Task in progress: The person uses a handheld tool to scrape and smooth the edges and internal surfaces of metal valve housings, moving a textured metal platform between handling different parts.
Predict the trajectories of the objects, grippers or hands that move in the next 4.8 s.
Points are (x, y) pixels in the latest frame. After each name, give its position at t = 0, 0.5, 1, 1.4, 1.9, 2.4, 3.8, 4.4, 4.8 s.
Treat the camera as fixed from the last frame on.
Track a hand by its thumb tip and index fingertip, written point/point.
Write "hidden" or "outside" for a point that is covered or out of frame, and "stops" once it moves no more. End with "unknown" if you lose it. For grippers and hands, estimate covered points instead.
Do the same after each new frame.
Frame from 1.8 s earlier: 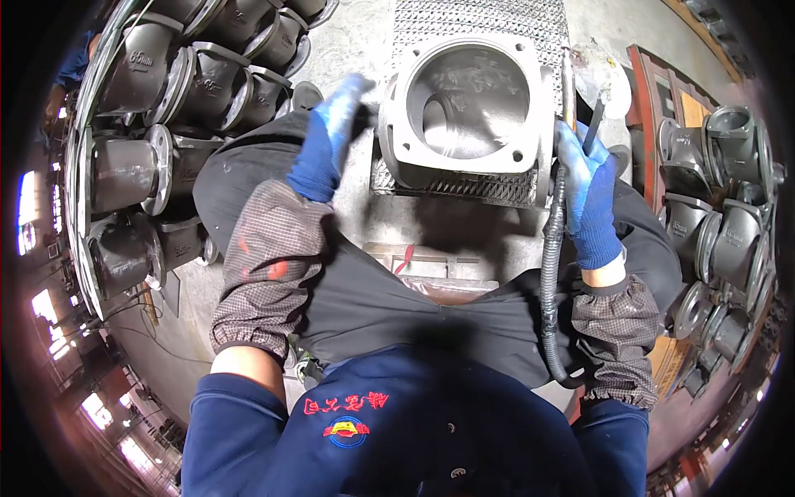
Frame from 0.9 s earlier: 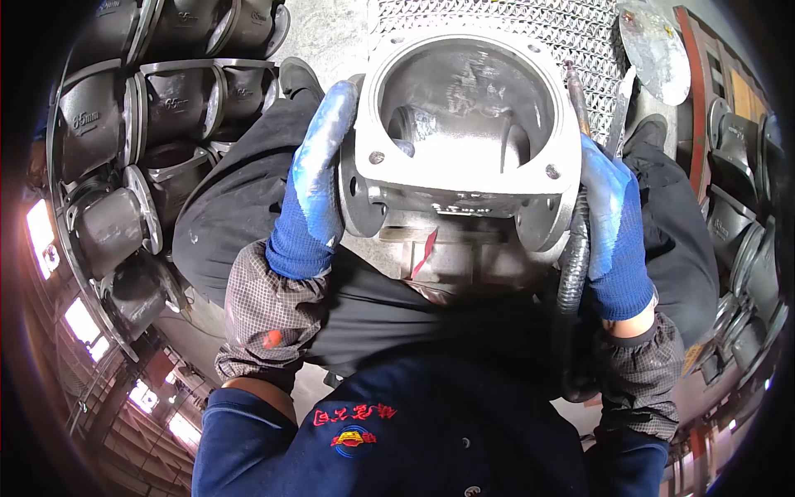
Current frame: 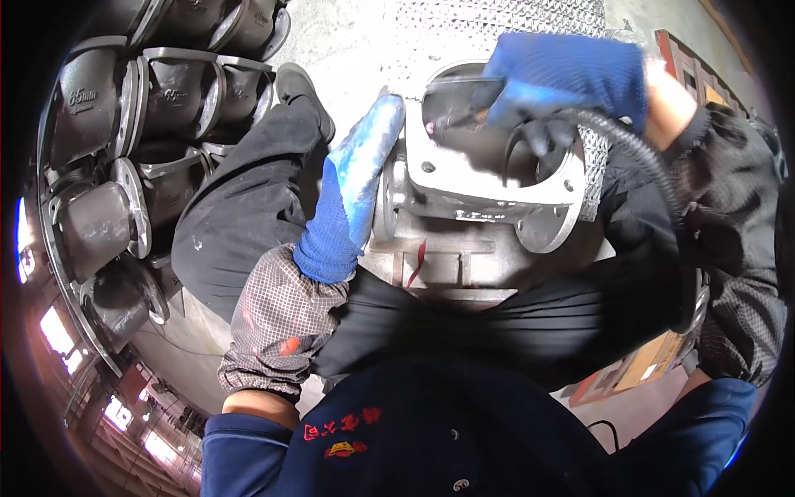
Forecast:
gray flanged metal valve housing: (482, 162) (483, 159) (485, 157) (485, 162) (470, 132) (424, 140) (409, 133) (476, 140) (475, 135)
pencil grinder with ribbed hose: (547, 112) (557, 121) (582, 128) (652, 173) (557, 211) (526, 177) (511, 201) (598, 193) (403, 274)
flat metal scraper blade: (470, 81) (473, 86) (604, 79) (609, 251) (600, 129) (550, 101) (546, 120) (645, 153) (624, 179)
left hand: (389, 136)/(395, 99) (390, 140)/(393, 97) (387, 145)/(395, 108) (401, 142)/(404, 105) (357, 87)/(374, 63) (333, 148)/(324, 97) (320, 172)/(325, 135) (381, 170)/(390, 128) (392, 222)/(414, 162)
right hand: (510, 103)/(501, 95) (509, 120)/(500, 106) (586, 132)/(556, 111) (665, 171)/(636, 144) (564, 134)/(553, 126) (523, 106)/(509, 100) (514, 123)/(501, 112) (607, 148)/(605, 123) (397, 304)/(397, 249)

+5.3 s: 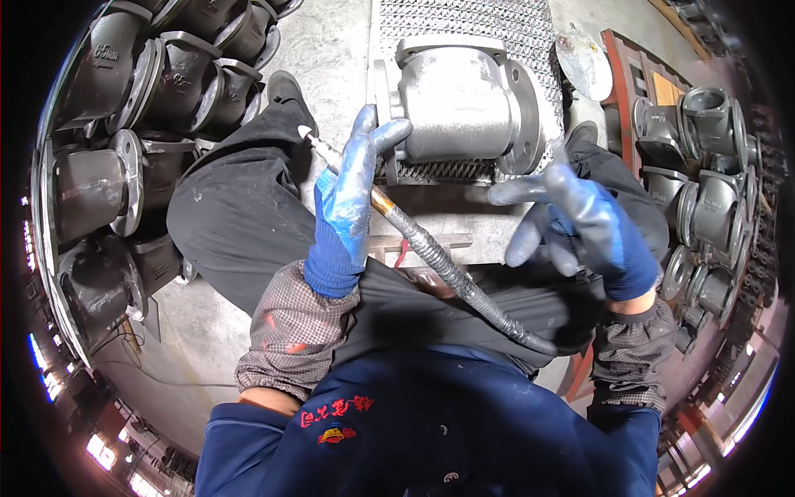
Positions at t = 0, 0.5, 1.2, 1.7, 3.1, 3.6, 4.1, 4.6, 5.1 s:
gray flanged metal valve housing: (457, 106) (461, 102) (460, 103) (459, 103) (457, 102) (463, 105) (478, 111) (478, 111) (493, 119)
pencil grinder with ribbed hose: (388, 209) (392, 210) (394, 211) (397, 213) (397, 211) (399, 211) (413, 203) (573, 156) (553, 170)
flat metal scraper blade: (554, 143) (521, 136) (510, 135) (502, 133) (494, 93) (471, 114) (435, 147) (605, 118) (576, 97)
left hand: (353, 143)/(403, 128) (367, 146)/(408, 127) (380, 152)/(412, 128) (376, 148)/(410, 132) (388, 151)/(416, 130) (389, 148)/(418, 131) (399, 133)/(416, 109) (352, 91)/(384, 89) (387, 84)/(396, 48)
right hand: (554, 169)/(507, 204) (547, 180)/(535, 141) (532, 177)/(529, 136) (533, 184)/(521, 147) (488, 97)/(550, 52) (515, 94)/(560, 56) (445, 208)/(440, 172) (576, 117)/(562, 108) (554, 112)/(532, 104)

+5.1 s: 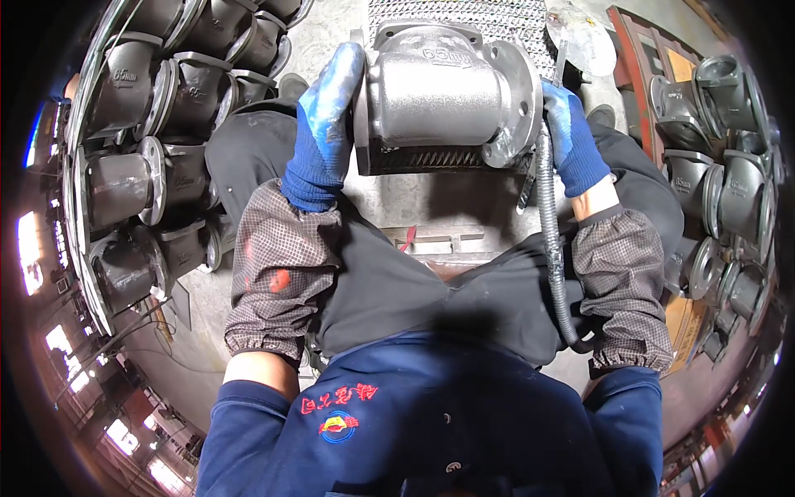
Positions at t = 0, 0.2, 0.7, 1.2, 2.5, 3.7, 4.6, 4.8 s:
gray flanged metal valve housing: (443, 97) (443, 85) (436, 71) (431, 115) (438, 110) (426, 102) (446, 95) (493, 98)
pencil grinder with ribbed hose: (544, 149) (547, 128) (534, 130) (530, 127) (552, 113) (483, 152) (612, 152) (612, 149)
flat metal scraper blade: (559, 68) (564, 50) (555, 47) (543, 54) hidden (531, 128) (653, 118) (653, 132)
left hand: (353, 81)/(358, 48) (359, 66)/(349, 28) (332, 27)/(350, 22) (340, 61)/(368, 64) (353, 45)/(372, 31) (325, 35)/(353, 36) (399, 28)/(372, 19) (508, 52)/outside
right hand: (537, 87)/(515, 83) (538, 62)/(515, 58) (529, 61)/(511, 57) (518, 65)/(503, 77) (536, 54)/(526, 59) (486, 155)/(466, 146) (626, 128)/(594, 111) (625, 129)/(598, 112)

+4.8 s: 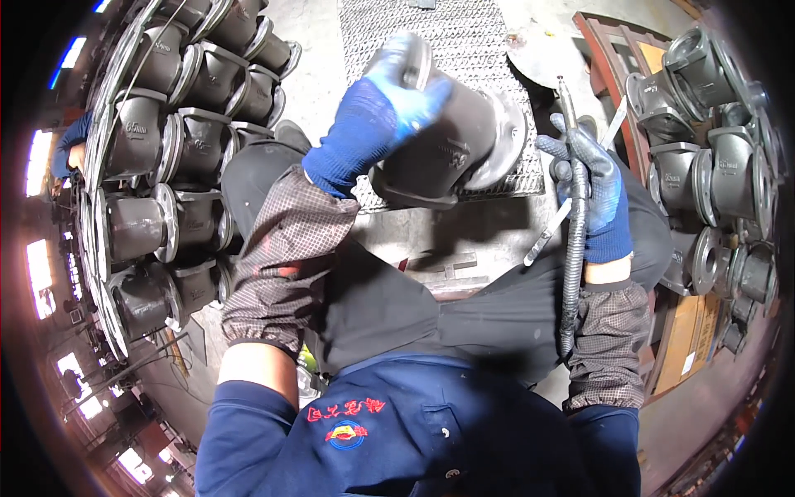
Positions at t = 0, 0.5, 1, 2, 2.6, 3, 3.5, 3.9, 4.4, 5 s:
gray flanged metal valve housing: (445, 130) (438, 126) (415, 140) (415, 140) (415, 140) (415, 140) (415, 140) (415, 140) (475, 155) (454, 110)
pencil grinder with ribbed hose: (575, 155) (572, 148) (513, 184) (489, 230) (485, 236) (448, 203) (449, 215) (496, 229) stops
flat metal scraper blade: (614, 128) (626, 125) (553, 171) (488, 235) (479, 238) (457, 185) (412, 257) (599, 96) (580, 101) (551, 42)
left hand: (450, 85)/(402, 37) (410, 161)/(450, 137) (414, 224)/(433, 214) (460, 228)/(484, 243) (449, 227)/(479, 237) (387, 194)/(436, 202) (402, 204)/(431, 217) (318, 131)/(336, 129) (445, 107)/(440, 105) (396, 60)/(406, 60)
right hand: (582, 133)/(557, 122) (596, 136)/(566, 111) (510, 214)/(474, 196) (454, 262)/(447, 267) (453, 265)/(444, 265) (437, 207)/(410, 264) (426, 245)/(442, 240) (568, 101)/(547, 123) (545, 113)/(538, 113) (511, 73)/(511, 80)

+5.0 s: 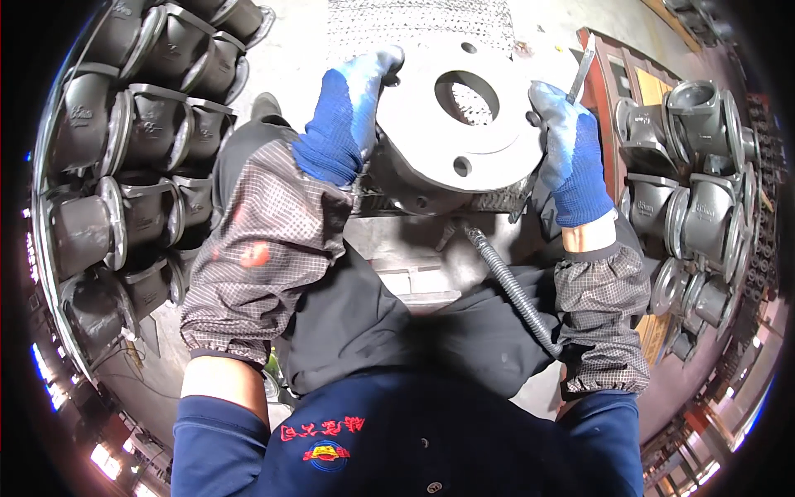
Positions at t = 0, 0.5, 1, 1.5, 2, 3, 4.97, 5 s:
gray flanged metal valve housing: (457, 127) (378, 160) (424, 135) (624, 233) (685, 315) hidden hidden hidden
flat metal scraper blade: (580, 75) (402, 80) (636, 270) (679, 336) (691, 361) hidden (597, 113) (599, 112)
left hand: (404, 57)/(411, 56) (305, 125)/(315, 114) (346, 75)/(371, 76) (640, 204)/(604, 178) (691, 318)/(709, 323) (283, 110)/(295, 122) (354, 198)/(340, 204) (365, 225)/(346, 229)
right hand: (528, 97)/(523, 101) (418, 148)/(425, 111) (504, 123)/(501, 102) (658, 254)/(657, 238) (689, 344)/(690, 338) (635, 101)/(646, 77) (567, 115)/(571, 113) (563, 109)/(566, 108)

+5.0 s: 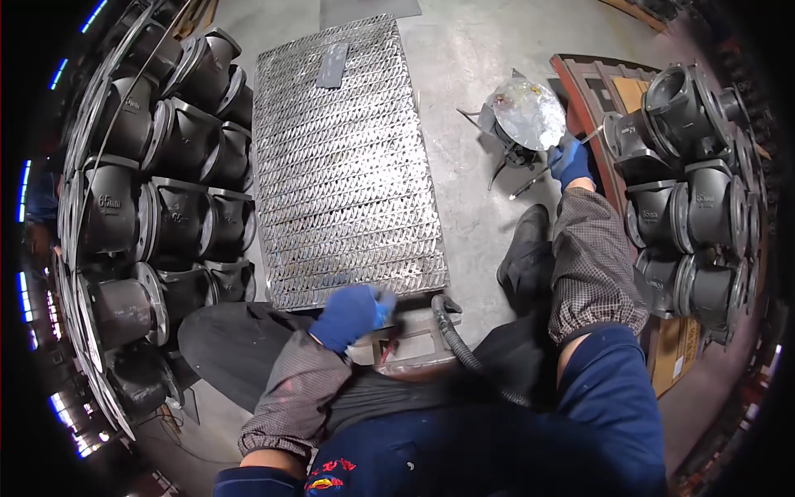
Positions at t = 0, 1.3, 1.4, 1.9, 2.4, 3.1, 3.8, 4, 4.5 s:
flat metal scraper blade: (589, 137) (480, 173) (456, 185) (425, 82) (435, 73) (348, 89) (226, 136) (208, 171) hidden
gray flanged metal valve housing: (118, 311) (118, 311) (118, 311) (118, 311) (118, 311) (118, 311) (120, 301) (129, 307) (281, 234)
thin gray cable: (139, 122) (139, 122) (139, 122) (139, 122) (142, 160) (125, 117) (125, 117) (125, 117) hidden
left hand: (392, 293)/(375, 299) (423, 343)/(405, 344) (427, 348)/(408, 348) (364, 322)/(351, 318) (109, 348)/(99, 333) (97, 334)/(84, 316) (111, 288)/(91, 277) (120, 295)/(99, 276) (307, 242)/(287, 187)
right hand: (556, 144)/(558, 143) (487, 95)/(485, 86) (459, 81)/(458, 73) (406, 106)/(396, 97) (424, 100)/(413, 93) (345, 116)/(340, 112) (219, 170)/(211, 164) (200, 199)/(198, 195) (300, 175)/(311, 170)

